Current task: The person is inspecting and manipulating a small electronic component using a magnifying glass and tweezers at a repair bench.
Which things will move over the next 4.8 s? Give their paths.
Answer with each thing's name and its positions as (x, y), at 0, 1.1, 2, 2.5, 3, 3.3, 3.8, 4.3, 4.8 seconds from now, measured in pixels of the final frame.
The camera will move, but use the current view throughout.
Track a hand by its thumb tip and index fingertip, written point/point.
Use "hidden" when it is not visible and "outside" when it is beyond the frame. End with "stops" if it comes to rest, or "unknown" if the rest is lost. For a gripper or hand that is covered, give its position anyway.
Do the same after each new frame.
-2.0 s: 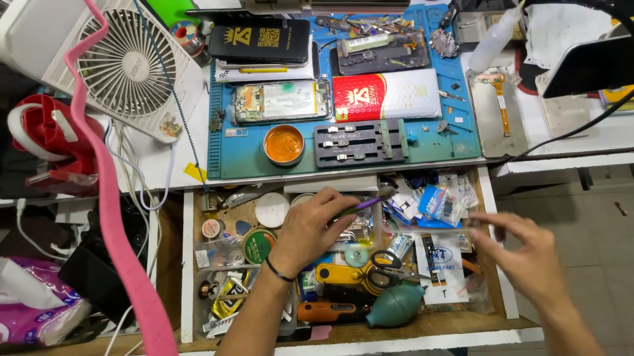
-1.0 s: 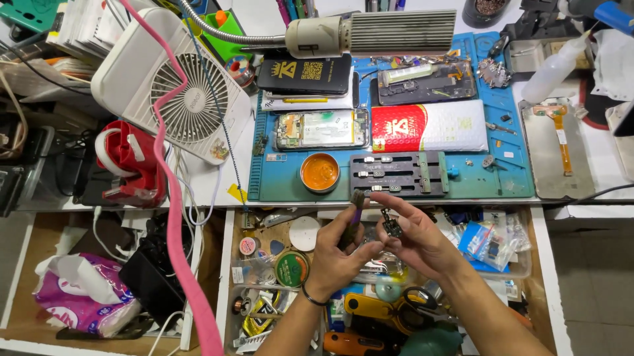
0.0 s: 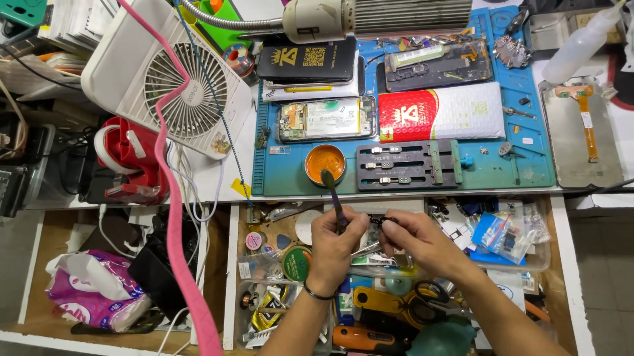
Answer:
purple and green toothbrush: (336, 203) (389, 204) (368, 199) (391, 209) (347, 194) (347, 198) (357, 221) (355, 224) (355, 216)
small black circuit board: (377, 222) (414, 191) (430, 180) (416, 188) (401, 204) (387, 210) (382, 211) (387, 212) (388, 209)
left hand: (368, 216)/(367, 229) (379, 223)/(379, 201) (364, 217)/(362, 196) (381, 224)/(383, 202) (365, 208)/(366, 199) (370, 213)/(375, 211) (372, 222)/(375, 211) (371, 224)/(371, 211) (369, 219)/(374, 212)
right hand: (382, 225)/(382, 252) (415, 197)/(402, 212) (430, 187)/(426, 211) (415, 198)/(407, 217) (407, 204)/(409, 234) (393, 217)/(400, 243) (394, 213)/(397, 241) (392, 220)/(394, 234) (393, 219)/(398, 230)

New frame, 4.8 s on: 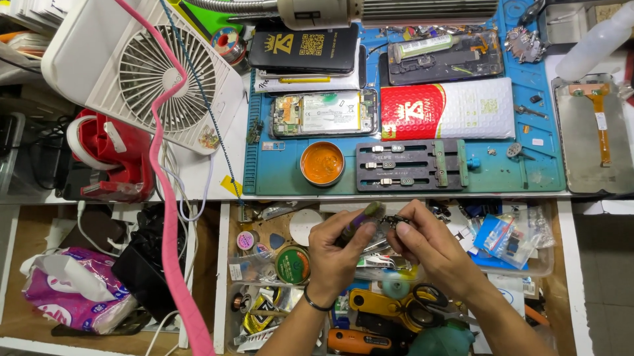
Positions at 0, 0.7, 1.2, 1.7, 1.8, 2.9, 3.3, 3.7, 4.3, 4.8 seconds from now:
purple and green toothbrush: (357, 223) (355, 224) (384, 211) (389, 203) (398, 218) (370, 215) (362, 216) (364, 217) (381, 218) (375, 214)
small black circuit board: (394, 221) (391, 223) (425, 197) (428, 195) (430, 197) (491, 328) (491, 328) (491, 328) hidden hidden
tiny metal component: (491, 150) (491, 150) (491, 150) (491, 150) (491, 150) (491, 150) (490, 147) (489, 143) (431, 220) (411, 222)
left hand: (372, 228)/(377, 218) (374, 228)/(378, 221) (372, 228)/(381, 207) (373, 222)/(382, 201) (378, 228)/(385, 207) (360, 232)/(369, 210) (353, 226)/(363, 207) (355, 232)/(365, 210) (370, 234)/(380, 215) (367, 226)/(375, 210)
right hand: (397, 227)/(401, 239) (393, 231)/(392, 243) (422, 204)/(425, 217) (423, 203)/(424, 214) (427, 203)/(427, 214) (511, 270)/(506, 259) (489, 154)/(499, 158) (491, 146)/(500, 150) (434, 226)/(432, 218) (414, 232)/(414, 219)

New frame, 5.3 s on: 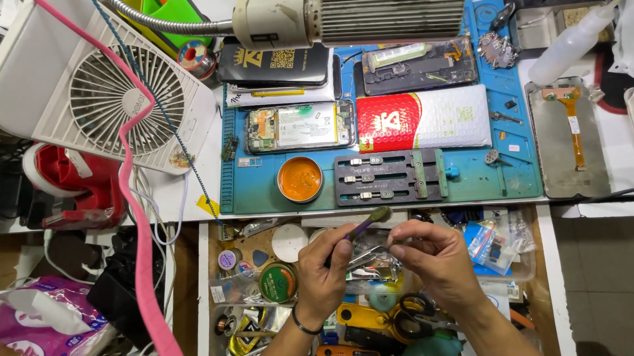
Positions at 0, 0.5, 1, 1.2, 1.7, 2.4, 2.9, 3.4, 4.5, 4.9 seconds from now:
purple and green toothbrush: (357, 231) (360, 231) (360, 231) (360, 231) (360, 231) (362, 233) (361, 237) (354, 250) (352, 257) (359, 243)
tiny metal component: (390, 243) (400, 232) (398, 235) (394, 237) (398, 242) (398, 237) (396, 238) (377, 253) (374, 257) (375, 250)
left hand: (346, 246)/(357, 228) (348, 248)/(359, 229) (349, 247)/(360, 228) (349, 247)/(360, 228) (350, 247)/(360, 227) (352, 249)/(364, 229) (352, 255)/(364, 233) (370, 257)/(370, 258) stops
right hand: (395, 253)/(394, 237) (403, 241)/(424, 212) (404, 244)/(431, 206) (396, 248)/(399, 226) (399, 253)/(403, 236) (410, 233)/(399, 238) (404, 235)/(395, 237) (384, 252)/(380, 258) (383, 251)/(375, 252) (383, 254)/(381, 259)

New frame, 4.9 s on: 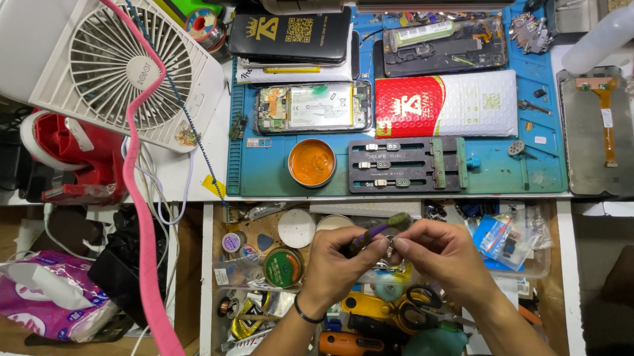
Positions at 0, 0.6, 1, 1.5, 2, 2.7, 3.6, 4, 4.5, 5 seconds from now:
purple and green toothbrush: (374, 232) (378, 233) (379, 232) (365, 232) (382, 233) (382, 229) (415, 234) (444, 231) (467, 222) (476, 228)
tiny metal component: (390, 240) (391, 245) (391, 243) (423, 223) (442, 207) (448, 204) (415, 251) (466, 214) (512, 190) (520, 196)
left hand: (387, 245)/(387, 248) (389, 245)/(385, 259) (387, 247)/(392, 237) (378, 239)/(359, 262) (393, 242)/(389, 232) (391, 240)/(388, 230) (406, 252)/(399, 237) (401, 252)/(406, 236) (410, 312)/(417, 311) (364, 313)/(374, 316)
right hand: (398, 244)/(395, 249) (394, 250)/(391, 256) (394, 249)/(390, 252) (431, 225)/(428, 231) (453, 210)/(444, 219) (458, 208)/(451, 215) (417, 253)/(413, 246) (478, 216)/(467, 208) (528, 194)/(516, 190) (530, 204)/(526, 196)

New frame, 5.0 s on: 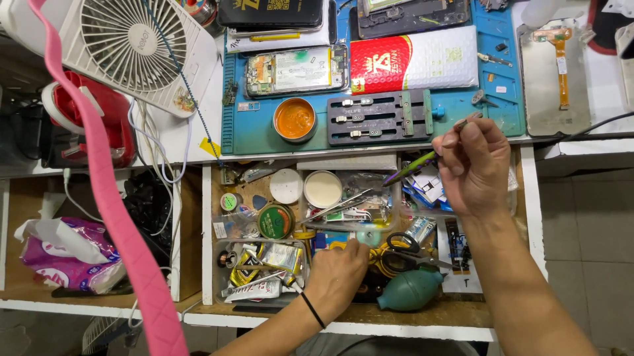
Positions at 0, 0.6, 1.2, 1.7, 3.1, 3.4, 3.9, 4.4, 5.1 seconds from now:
purple and green toothbrush: (428, 157) (431, 161) (421, 175) (405, 195) (413, 166) stops
tiny metal component: (462, 125) (463, 126) (449, 126) hidden (416, 162) stops
yellow magnifying glass: (376, 255) (372, 263) (321, 276) (395, 178) (390, 182) stops
left hand: (349, 260)/(356, 260) (359, 282)/(356, 264) (312, 298)/(312, 265) (392, 198)/(377, 162) (381, 195)/(362, 161) stops
right hand: (469, 131)/(466, 124) (471, 133)/(470, 125) (455, 131)/(456, 130) (426, 152)/(425, 153) (422, 164)/(423, 162) stops

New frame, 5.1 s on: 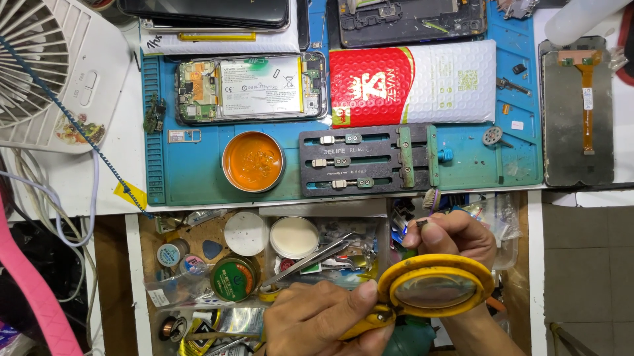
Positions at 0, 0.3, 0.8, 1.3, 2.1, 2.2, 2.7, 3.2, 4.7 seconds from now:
purple and green toothbrush: (418, 232) (418, 232) (418, 232) (418, 231) (442, 223) (471, 229) (589, 214) hidden (343, 253)
tiny metal component: (421, 223) (421, 223) (421, 223) (421, 222) (449, 211) (503, 195) (528, 193) hidden (576, 188)
yellow magnifying glass: (403, 297) (403, 296) (403, 297) (403, 297) (379, 277) (414, 308) outside (363, 330) outside
left hand: (390, 310)/(368, 279) (391, 311)/(368, 279) (390, 312)/(369, 280) (390, 314)/(368, 280) (363, 302)/(352, 263) (392, 328)/(395, 288) outside/(384, 346) (370, 319)/(352, 305) (360, 301)/(364, 298)
right hand: (431, 228)/(431, 228) (431, 228)/(430, 230) (431, 227)/(431, 229) (430, 227)/(430, 229) (462, 224)/(457, 216) (514, 203)/(513, 210) (543, 177)/(541, 179) (535, 166)/(528, 171) (599, 181)/(574, 181)

